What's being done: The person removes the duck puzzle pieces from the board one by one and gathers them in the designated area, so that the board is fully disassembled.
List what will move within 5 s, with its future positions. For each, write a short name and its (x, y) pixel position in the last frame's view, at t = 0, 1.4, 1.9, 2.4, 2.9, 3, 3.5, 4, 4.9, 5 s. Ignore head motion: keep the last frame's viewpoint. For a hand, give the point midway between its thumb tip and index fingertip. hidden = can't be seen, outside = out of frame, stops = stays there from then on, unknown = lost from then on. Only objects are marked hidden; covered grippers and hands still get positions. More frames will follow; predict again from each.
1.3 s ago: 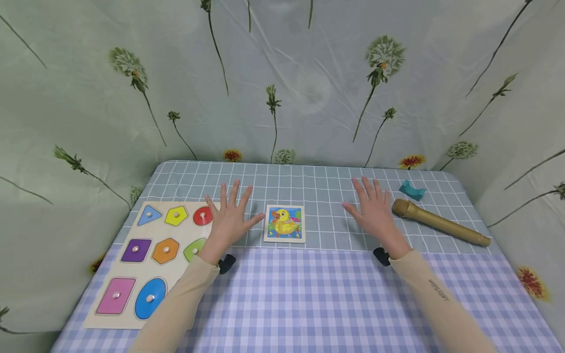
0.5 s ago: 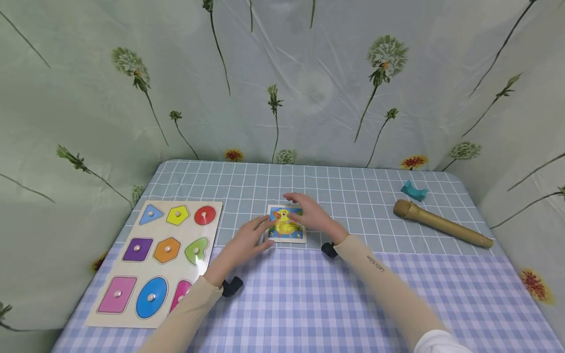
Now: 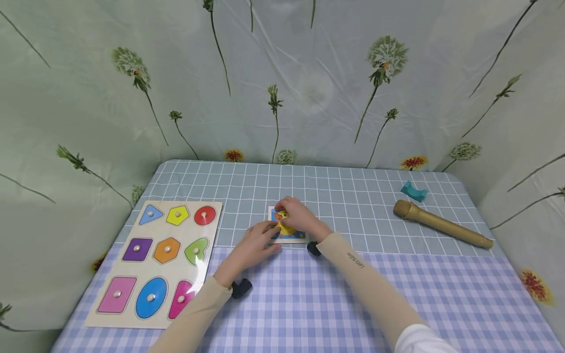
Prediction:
blue puzzle piece with orange duck beak: (277, 214) (315, 208) (324, 210) stops
puzzle piece with yellow duck head: (286, 214) (286, 214) (286, 214) (286, 214) (287, 214) (287, 214) (288, 214) (287, 213) (306, 206) (308, 204)
right hand: (274, 216) (313, 202) (324, 207) (313, 206) (285, 214) (284, 214) (285, 216) (284, 210) (305, 201) (309, 199)

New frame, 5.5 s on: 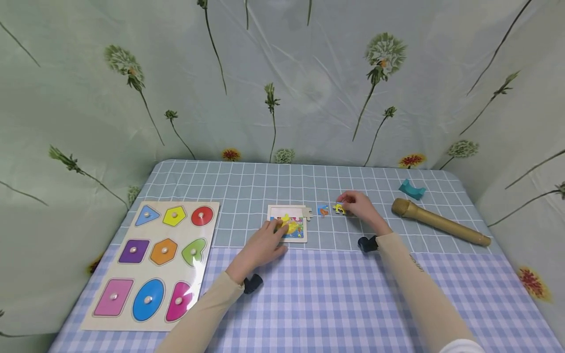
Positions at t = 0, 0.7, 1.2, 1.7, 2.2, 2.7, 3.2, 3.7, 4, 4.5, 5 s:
blue sky corner puzzle piece: (306, 212) (306, 212) (303, 211) (314, 206) (346, 206) (350, 211) (347, 210) (351, 213) stops
puzzle piece with duck tail and pink flower: (298, 223) (298, 223) (298, 223) (298, 223) (298, 223) (298, 223) (298, 223) (297, 223) (297, 223) (298, 221) (322, 213)
right hand: (339, 205) (328, 206) (298, 210) (312, 202) (346, 199) (353, 207) (344, 206) (296, 222) (295, 224) (295, 220) (323, 209)

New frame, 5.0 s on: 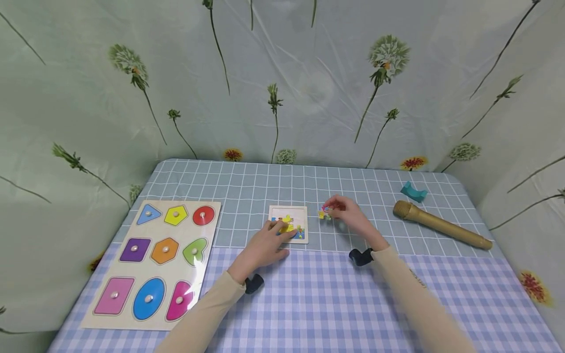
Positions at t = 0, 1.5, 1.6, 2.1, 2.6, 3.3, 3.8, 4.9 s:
puzzle piece with duck tail and pink flower: (324, 214) (356, 227) stops
yellow duck body puzzle piece: (289, 222) (289, 222) (289, 222) (287, 225) (289, 223) (340, 223) stops
right hand: (325, 210) (306, 218) (299, 218) (291, 221) (292, 214) (340, 215) (340, 219) (280, 221)

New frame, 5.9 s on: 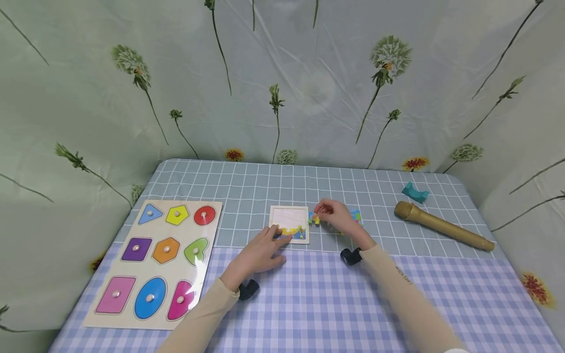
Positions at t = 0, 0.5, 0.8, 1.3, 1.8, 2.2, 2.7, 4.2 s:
blue puzzle piece with yellow duck chest: (314, 219) (327, 224) stops
blue water corner puzzle piece: (300, 234) (300, 234) (300, 234) (300, 234) (299, 234) (299, 234) (328, 228) hidden
right hand: (314, 215) (327, 219) (328, 223) (305, 228) (297, 233) (297, 232) (327, 222) (321, 233)

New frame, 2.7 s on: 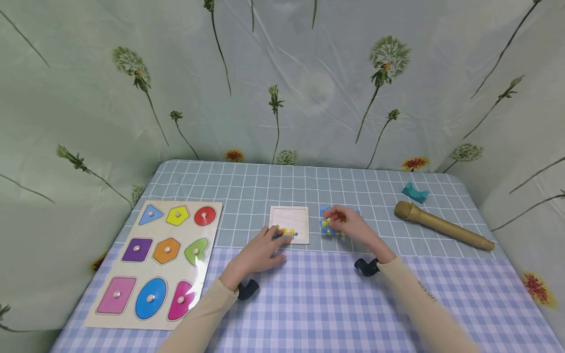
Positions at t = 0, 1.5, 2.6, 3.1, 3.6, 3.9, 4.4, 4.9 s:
blue water corner puzzle piece: (328, 227) hidden (360, 243) stops
puzzle piece with duck belly and water: (289, 232) (289, 232) (287, 233) (305, 232) (340, 239) (342, 241) stops
left hand: (286, 250) (279, 248) (277, 248) (277, 248) (276, 248) (276, 248) (276, 248) (269, 250)
right hand: (326, 222) (321, 233) (286, 232) (305, 229) (341, 236) (343, 240) (311, 233) (277, 230)

